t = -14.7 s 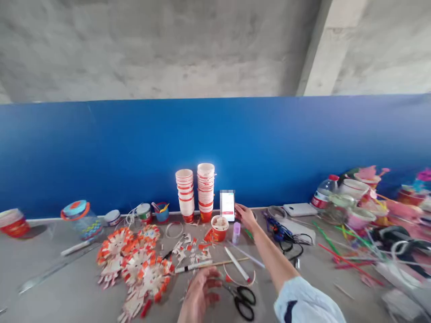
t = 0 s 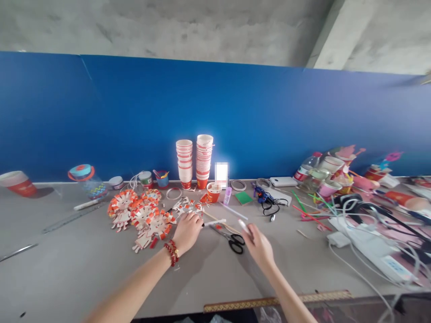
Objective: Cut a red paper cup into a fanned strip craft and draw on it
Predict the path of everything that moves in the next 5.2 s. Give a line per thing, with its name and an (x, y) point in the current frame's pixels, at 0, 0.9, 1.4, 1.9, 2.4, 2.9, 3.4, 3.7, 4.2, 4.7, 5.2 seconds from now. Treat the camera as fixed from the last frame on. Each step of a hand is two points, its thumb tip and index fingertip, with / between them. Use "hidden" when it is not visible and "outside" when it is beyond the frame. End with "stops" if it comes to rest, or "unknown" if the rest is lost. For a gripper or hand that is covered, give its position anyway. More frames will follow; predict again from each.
white marker with red tip: (244, 228) (261, 218) (244, 233) (251, 229) (259, 229) (252, 235) (227, 237) (239, 238) (245, 229) (253, 229) (262, 217)
white marker with black cap: (214, 223) (206, 230) (206, 230) (206, 230) (206, 233) (210, 241) (210, 241) (210, 241) (210, 241) (210, 241) (210, 228)
black-handled scissors: (233, 240) (233, 240) (240, 238) (244, 238) (246, 235) stops
short cut red paper cup: (213, 192) (213, 192) (213, 192) (213, 192) (213, 192) (213, 192) (213, 192) (212, 191) (202, 184) (210, 187) (217, 189)
red and white paper lion craft: (155, 229) (155, 229) (144, 230) (151, 230) (141, 234) stops
left hand: (200, 225)/(202, 226) (195, 243)/(201, 230) (172, 222)/(177, 212) (149, 219)/(158, 213) (196, 263)/(203, 249) (191, 243)/(192, 227) (207, 209)/(203, 193) (215, 194)/(207, 181) (205, 188)/(201, 178) unknown
right hand: (245, 231)/(246, 235) (261, 221)/(262, 220) (244, 235)/(245, 234) (248, 232)/(252, 235) (257, 230)/(260, 233) (249, 237)/(250, 237) (229, 239)/(225, 234) (242, 240)/(236, 233) (248, 231)/(244, 226) (258, 234)/(256, 233) (265, 223)/(267, 225)

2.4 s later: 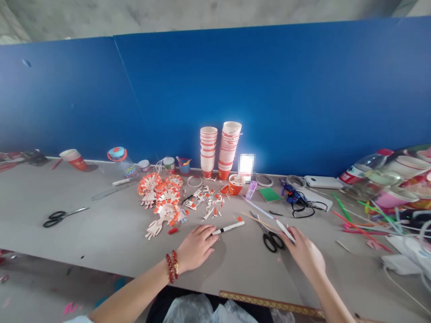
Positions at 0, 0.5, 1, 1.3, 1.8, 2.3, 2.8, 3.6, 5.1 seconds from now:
white marker with red tip: (286, 231) (276, 237) (247, 233) (260, 237) (268, 228) (277, 231) (290, 220) (269, 233) (257, 228)
white marker with black cap: (228, 228) (231, 235) (231, 235) (231, 235) (231, 235) (231, 235) (232, 223) (247, 216) (247, 216)
black-handled scissors: (270, 238) (270, 238) (270, 238) (270, 238) (270, 238) (270, 238) (270, 238) (294, 240) (292, 240)
wooden stick: (263, 223) (263, 223) (263, 223) (263, 223) (263, 223) (263, 223) (263, 223) (267, 224) (275, 235)
short cut red paper cup: (236, 184) (236, 184) (236, 184) (234, 184) (224, 176) (232, 179) (239, 182) stops
pile of red and white paper scraps: (207, 202) (207, 202) (207, 202) (207, 202) (207, 202) (207, 202) (207, 202) (207, 202) (218, 208)
left hand: (213, 252)/(221, 240) (209, 232)/(211, 217) (228, 202)/(224, 185) (237, 187)/(230, 173) (227, 180)/(223, 170) unknown
right hand: (282, 233)/(286, 236) (273, 238)/(274, 238) (249, 235)/(244, 230) (264, 240)/(258, 231) (272, 231)/(267, 226) (283, 237)/(281, 235) (295, 227)/(297, 230) (268, 234)/(265, 230) (252, 227)/(248, 224)

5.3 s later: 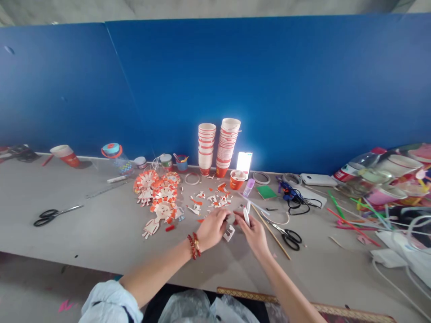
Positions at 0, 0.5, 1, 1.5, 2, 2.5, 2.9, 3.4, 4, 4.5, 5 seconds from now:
white marker with red tip: (246, 216) (241, 201) (257, 204) (255, 207) (256, 208) (229, 224) (227, 229) (231, 241) (241, 224) (258, 218) (255, 210)
red marker cap: (170, 228) (170, 228) (170, 228) (170, 228) (185, 222) (203, 216) (214, 222) (223, 239) (234, 218) (252, 212) (250, 203)
black pen: (228, 215) (230, 207) (252, 221) (249, 224) (250, 224) (237, 231) (237, 237) (243, 235) (249, 232) (268, 241) (266, 235)
pile of red and white paper scraps: (211, 203) (211, 203) (219, 209) (223, 216) (219, 215) (219, 215) (219, 215) (219, 215) (219, 215) (222, 220) (226, 224)
left hand: (221, 219)/(229, 212) (228, 208)/(231, 205) (229, 213)/(235, 207) (214, 214)/(215, 201) (178, 229)/(181, 224) (199, 219)/(203, 218) (213, 223)/(218, 223) (223, 239)/(226, 242) (202, 195)/(195, 189) (223, 204)/(226, 197) (229, 219)/(239, 216)
right hand: (239, 217)/(236, 215) (236, 200)/(236, 205) (252, 205)/(249, 211) (250, 208)/(247, 213) (251, 209)/(247, 213) (227, 226)/(229, 234) (229, 233)/(227, 234) (230, 243)/(230, 247) (240, 228)/(247, 238) (256, 220)/(261, 233) (251, 210)/(254, 221)

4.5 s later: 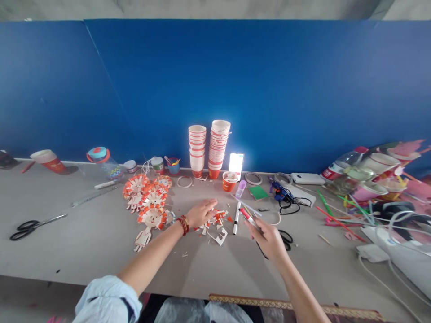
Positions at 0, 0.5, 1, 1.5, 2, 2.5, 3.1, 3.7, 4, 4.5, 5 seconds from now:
white marker with red tip: (250, 219) (247, 210) (209, 195) (222, 205) (219, 191) (203, 190) (210, 195) stops
red marker cap: (244, 213) (242, 204) (204, 194) (216, 201) (215, 187) (202, 188) stops
black pen: (259, 242) (258, 236) hidden hidden hidden hidden (216, 196) stops
red and white paper lion craft: (151, 221) (151, 221) (151, 221) (151, 221) (151, 221) (153, 217) (142, 221) (151, 215) (153, 209) (151, 216) (151, 216)
small clear plastic packet: (170, 217) (170, 217) (170, 217) (170, 217) (170, 217) (170, 217) (178, 210) (181, 181) stops
left hand: (215, 205)/(219, 198) (222, 221)/(231, 217) (200, 188)/(205, 188) (215, 196)/(215, 190) (219, 199)/(221, 194) (161, 220)/(153, 203) (137, 212)/(135, 208) (142, 209)/(140, 206) (139, 206)/(140, 204) (139, 223)/(134, 215) (193, 252)/(197, 230)
right hand: (247, 221)/(253, 233) (243, 211)/(247, 222) (208, 198)/(210, 194) (226, 207)/(225, 207) (222, 193)/(222, 194) (199, 200)/(198, 195) (179, 214)/(177, 205) (178, 193)/(180, 186) (175, 228)/(180, 208) (189, 253)/(184, 231) (235, 239)/(236, 218)

